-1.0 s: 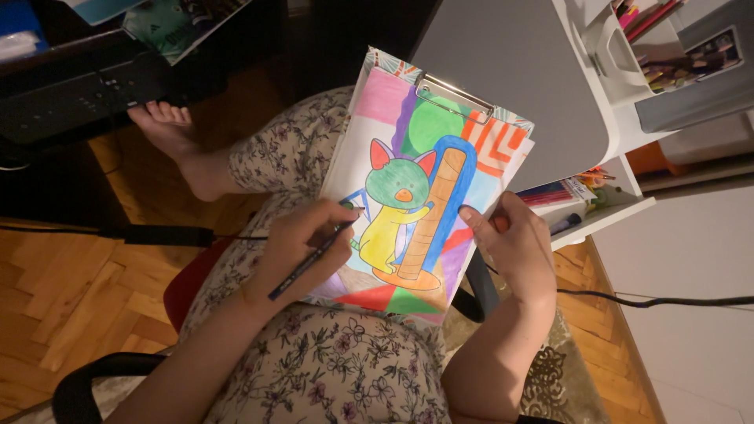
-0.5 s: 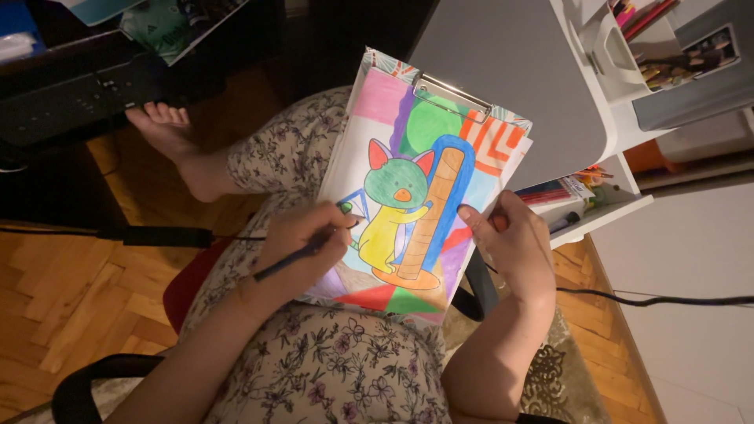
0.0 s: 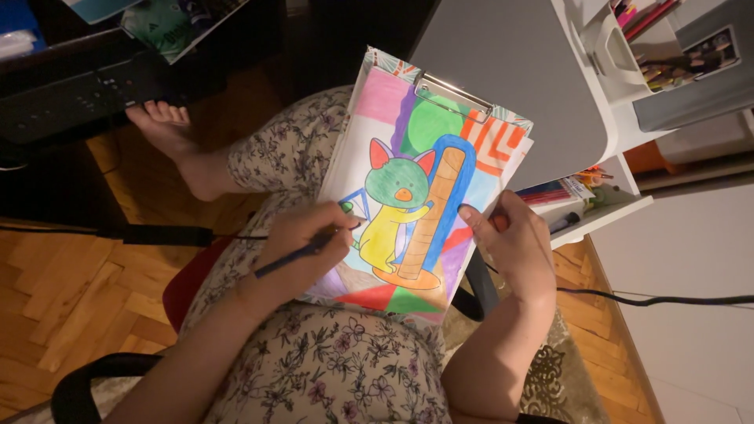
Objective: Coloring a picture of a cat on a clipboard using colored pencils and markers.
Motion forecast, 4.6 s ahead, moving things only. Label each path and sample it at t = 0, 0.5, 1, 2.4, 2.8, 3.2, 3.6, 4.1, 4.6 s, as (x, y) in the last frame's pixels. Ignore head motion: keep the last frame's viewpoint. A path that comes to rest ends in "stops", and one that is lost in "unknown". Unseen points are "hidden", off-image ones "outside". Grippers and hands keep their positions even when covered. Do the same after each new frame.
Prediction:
dark blue colored pencil: (304, 251) (308, 249) (309, 250) (313, 233) (314, 228) stops

